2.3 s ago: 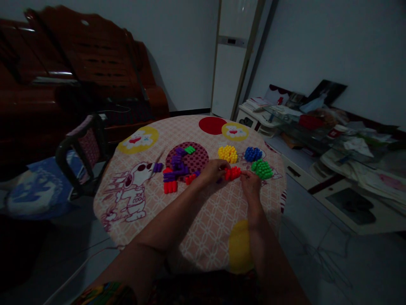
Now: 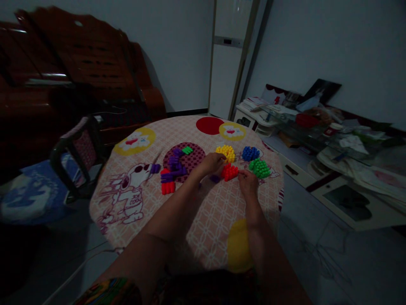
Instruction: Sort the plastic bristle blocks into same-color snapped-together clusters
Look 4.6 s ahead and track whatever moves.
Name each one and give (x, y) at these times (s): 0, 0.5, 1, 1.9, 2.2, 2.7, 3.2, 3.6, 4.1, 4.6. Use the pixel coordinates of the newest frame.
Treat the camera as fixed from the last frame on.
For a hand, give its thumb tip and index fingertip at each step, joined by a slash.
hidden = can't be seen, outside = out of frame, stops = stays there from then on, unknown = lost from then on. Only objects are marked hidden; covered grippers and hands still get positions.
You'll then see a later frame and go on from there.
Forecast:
red bristle block: (168, 188) (168, 188) (182, 170) hidden hidden (228, 172) hidden hidden hidden hidden
red bristle block: (165, 172) (165, 172) (165, 172) (165, 172) (165, 172) (165, 172) (166, 171) (167, 170) (210, 162) (221, 170)
left hand: (221, 161)/(225, 160) (168, 181)/(167, 181) (180, 173)/(181, 175) (239, 177)/(234, 174) (237, 176)/(233, 174) (230, 168)/(226, 167) (167, 170)/(168, 169) (169, 169)/(167, 168) (209, 165)/(209, 164) (218, 174)/(221, 169)

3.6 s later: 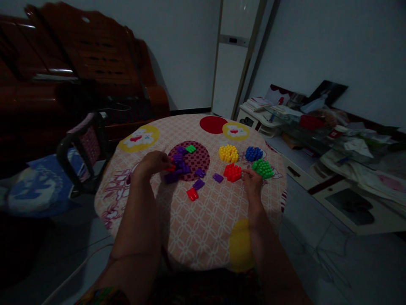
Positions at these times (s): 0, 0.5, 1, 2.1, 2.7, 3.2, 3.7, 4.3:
red bristle block: (171, 168) (214, 161) (224, 169) hidden hidden hidden hidden hidden
red bristle block: (192, 194) (192, 194) hidden (196, 197) (230, 176) (222, 177) (225, 172) (223, 171)
left hand: (172, 167)/(170, 166) (212, 164)/(212, 163) (221, 173)/(224, 168) (195, 201)/(199, 195) (227, 178)/(231, 178) (220, 180)/(222, 181) (223, 174)/(223, 173) (221, 174)/(225, 168)

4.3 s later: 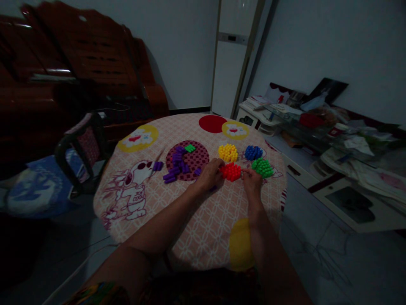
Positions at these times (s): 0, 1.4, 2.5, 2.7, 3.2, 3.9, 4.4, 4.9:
green bristle block: (190, 148) (192, 149) (198, 155) (198, 156) (254, 162) (260, 168) (261, 167) (259, 165)
left hand: (221, 174)/(225, 168) (191, 151)/(192, 146) (197, 158)/(201, 156) (195, 161)/(199, 158) (252, 170)/(255, 161) (258, 178)/(258, 169) (258, 177)/(259, 166) (254, 173)/(259, 161)
right hand: (244, 173)/(240, 171) (244, 174)/(240, 170) (271, 176)/(273, 168) stops

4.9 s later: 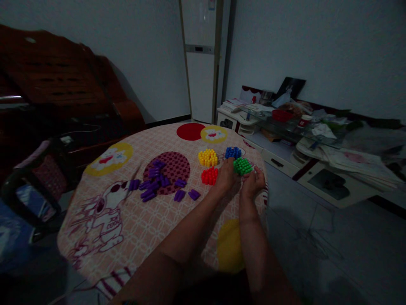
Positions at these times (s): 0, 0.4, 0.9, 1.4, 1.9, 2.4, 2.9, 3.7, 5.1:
purple bristle block: (194, 195) (194, 195) (194, 195) (192, 197) (189, 202) (188, 208) stops
bunch of purple bristle blocks: (155, 180) (155, 180) (155, 180) (154, 178) (169, 187) (169, 194) (168, 201) (129, 228) (129, 228)
left hand: (235, 174)/(237, 162) (186, 174)/(189, 170) (173, 180)/(176, 176) (152, 165)/(152, 158) (174, 181)/(176, 174) (150, 180)/(156, 176) (173, 189)/(171, 187) (168, 180)/(171, 178) (178, 188)/(175, 186)
right hand: (252, 173)/(254, 166) (238, 172)/(237, 167) (200, 194)/(195, 192) (193, 195)/(191, 194) (194, 193)/(191, 192) (193, 197)/(188, 195) (195, 194)/(193, 191) (224, 191)/(224, 192) (233, 187)/(229, 193)

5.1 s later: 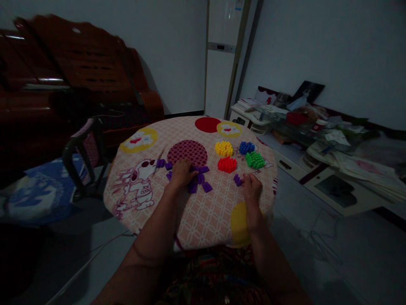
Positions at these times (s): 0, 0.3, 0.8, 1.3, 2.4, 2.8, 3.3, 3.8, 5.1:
purple bristle block: hidden (221, 168) (234, 179) stops
purple bristle block: hidden hidden hidden hidden hidden (175, 180) (175, 180) (176, 180) (249, 177)
left hand: (196, 171)/(194, 169) (220, 170)/(221, 168) (230, 180)/(236, 179) (233, 185)/(235, 179) (177, 164)/(178, 162) (173, 162)/(177, 159) (174, 164)/(177, 162) (178, 182)/(178, 176) (222, 172)/(223, 167)
right hand: (247, 175)/(242, 181) (245, 176)/(241, 176) (246, 175)/(241, 172) (245, 175)/(240, 171) unknown

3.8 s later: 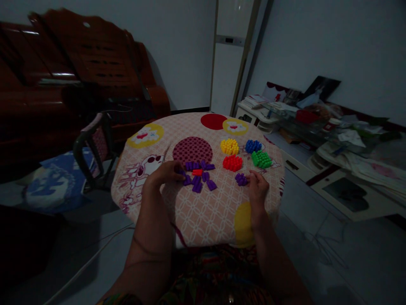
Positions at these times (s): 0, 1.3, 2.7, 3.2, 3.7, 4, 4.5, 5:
purple bristle block: (181, 176) (255, 176) (247, 183) stops
purple bristle block: hidden hidden hidden (195, 156) (233, 174) (234, 175) stops
left hand: (183, 179)/(183, 172) (227, 171)/(229, 165) (188, 163)/(187, 164) (198, 158)/(199, 155) (236, 173)/(233, 177) (234, 181)/(235, 175) (217, 166)/(219, 160) (216, 165)/(215, 159)
right hand: (252, 175)/(249, 172) (253, 176)/(255, 173) (260, 175)/(253, 179) stops

